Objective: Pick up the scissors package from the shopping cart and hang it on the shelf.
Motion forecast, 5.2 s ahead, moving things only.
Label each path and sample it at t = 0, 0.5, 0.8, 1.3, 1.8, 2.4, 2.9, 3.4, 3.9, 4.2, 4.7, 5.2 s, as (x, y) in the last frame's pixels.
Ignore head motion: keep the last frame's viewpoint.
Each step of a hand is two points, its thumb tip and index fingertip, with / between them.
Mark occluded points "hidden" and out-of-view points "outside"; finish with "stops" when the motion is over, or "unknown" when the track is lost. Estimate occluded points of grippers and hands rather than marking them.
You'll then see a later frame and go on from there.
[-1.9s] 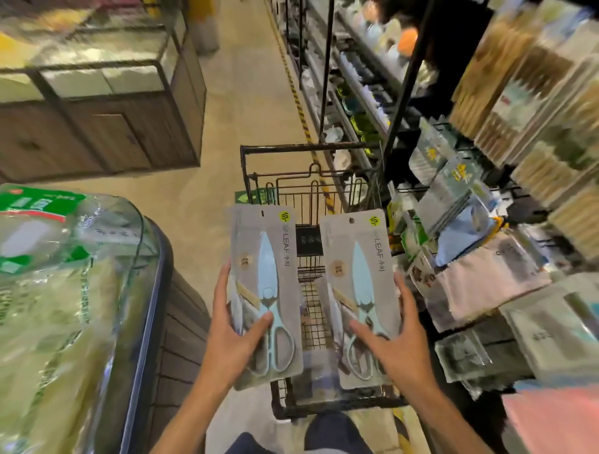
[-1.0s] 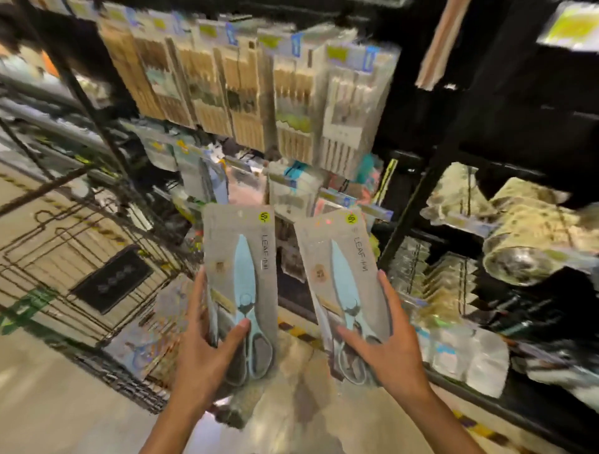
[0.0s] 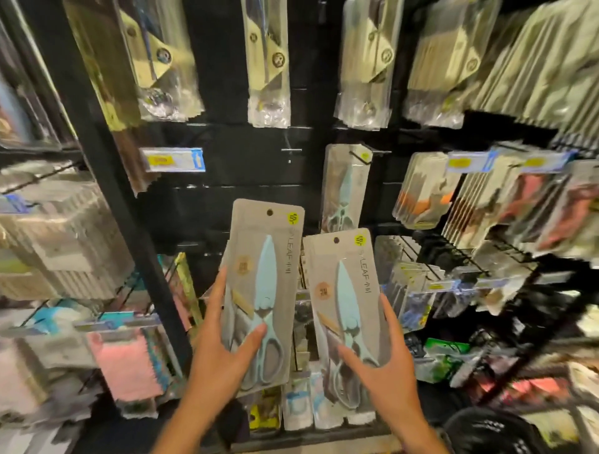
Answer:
light blue scissors package: (346, 316) (365, 269) (376, 243) (381, 221) (372, 215) (356, 195) (360, 151) (360, 151) (360, 151) (360, 151) (360, 151) hidden
light blue scissors package: (263, 292) (273, 238) (302, 219) (325, 199) (332, 195) (332, 180) (332, 186) (335, 204) (372, 212) (381, 216) (386, 211) (374, 198)
left hand: (268, 326)/(227, 265) (280, 273)/(239, 213) (303, 253)/(267, 200) (319, 233)/(288, 181) (324, 229)/(292, 180) (322, 215)/(290, 163) (323, 220)/(289, 171) (331, 237)/(298, 186) (364, 243)/(337, 185) (372, 247)/(349, 190) (377, 237)/(351, 184) (362, 214)/(338, 177)
right hand: (338, 348)/(379, 293) (355, 295)/(400, 251) (367, 260)/(407, 224) (369, 242)/(402, 205) (361, 237)/(393, 203) (344, 213)/(380, 185) (353, 216)/(373, 197) (349, 224)/(355, 190) (383, 234)/(391, 204) (390, 236)/(398, 206) (393, 230)/(397, 202) (371, 217)/(386, 184)

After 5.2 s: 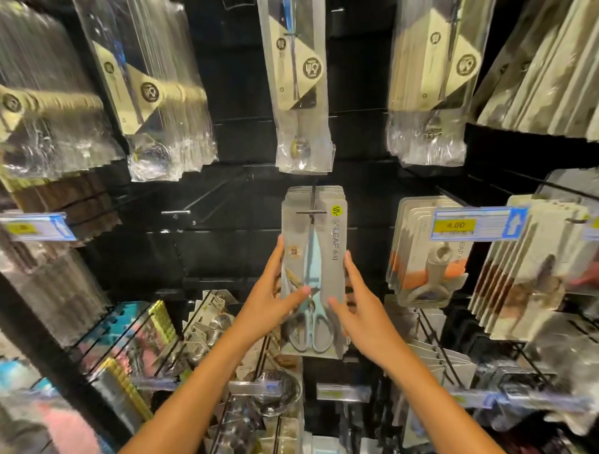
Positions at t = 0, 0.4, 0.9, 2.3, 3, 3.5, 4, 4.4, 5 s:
light blue scissors package: (314, 277) (315, 250) (308, 245) stops
left hand: (312, 292)/(283, 237) (307, 276)/(289, 232) (198, 370)/(199, 327) outside outside outside outside outside outside
right hand: (329, 296)/(349, 249) (315, 282)/(346, 238) (229, 354)/(218, 332) outside outside outside outside outside outside

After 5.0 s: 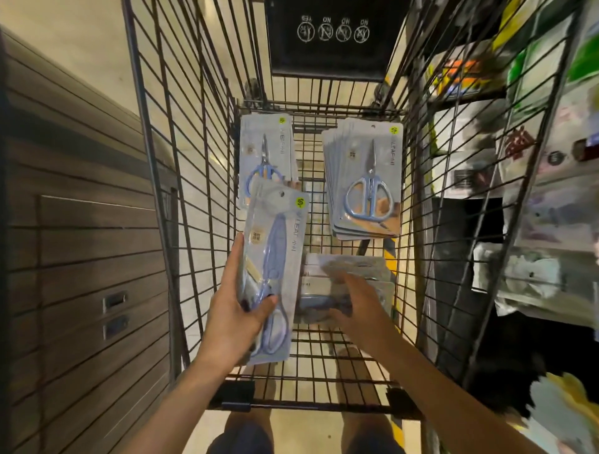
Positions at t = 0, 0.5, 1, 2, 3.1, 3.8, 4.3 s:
dark blue scissors package: (271, 271) (265, 273) (207, 281) hidden hidden hidden hidden
dark blue scissors package: (328, 300) (329, 308) (345, 302) hidden hidden hidden hidden
left hand: (277, 298)/(243, 235) (272, 298)/(236, 237) (221, 333)/(120, 209) unknown
right hand: (328, 315)/(329, 274) (337, 319)/(327, 288) (367, 323)/(380, 251) unknown

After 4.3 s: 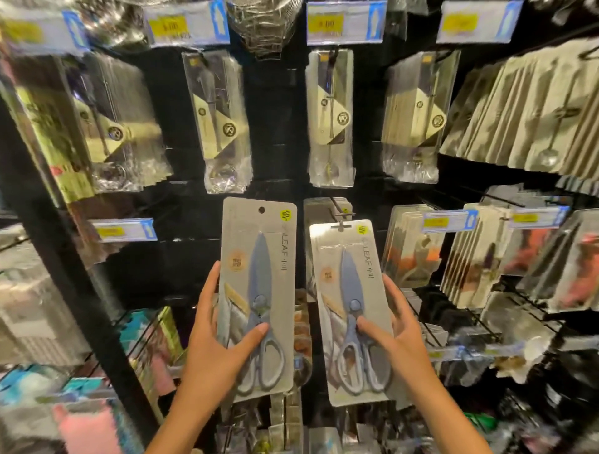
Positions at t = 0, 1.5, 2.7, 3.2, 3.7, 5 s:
dark blue scissors package: (256, 296) (256, 259) (338, 292) (340, 295) (334, 258) hidden
dark blue scissors package: (351, 311) (330, 254) (331, 207) (331, 207) hidden hidden
left hand: (269, 328)/(220, 263) (265, 288)/(224, 230) (340, 316)/(311, 260) (342, 320)/(312, 268) (335, 282)/(310, 248) outside
right hand: (359, 321)/(380, 276) (327, 295)/(335, 275) (367, 304)/(370, 272) (371, 303)/(371, 273) (344, 283)/(359, 250) outside

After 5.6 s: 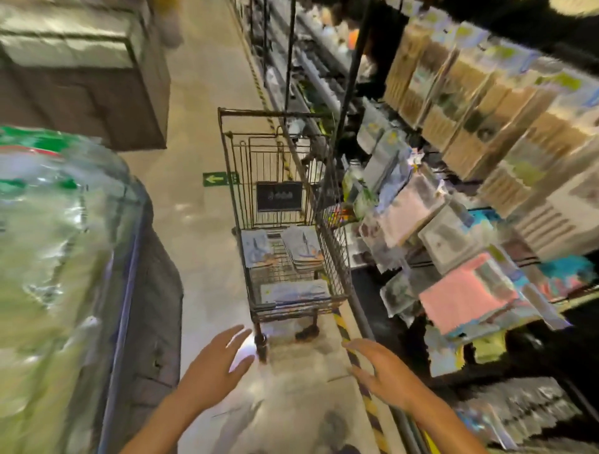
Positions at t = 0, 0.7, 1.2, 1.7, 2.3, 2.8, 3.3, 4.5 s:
dark blue scissors package: (295, 292) (295, 292) (295, 292) (295, 292) (288, 301) (286, 277) (275, 270) (269, 249)
left hand: (254, 354)/(251, 330) (295, 275)/(284, 269) (289, 285)/(286, 277) (278, 294)/(275, 292) (282, 304)/(279, 298) (282, 281)/(270, 271) (278, 269)/(262, 253) (271, 248)/(256, 229)
right hand: (347, 367)/(341, 345) (338, 269)/(331, 259) (325, 281)/(319, 276) (304, 298)/(301, 283) (302, 302)/(298, 288) (300, 276)/(297, 261) (290, 274)/(286, 263) (304, 271)/(304, 262)

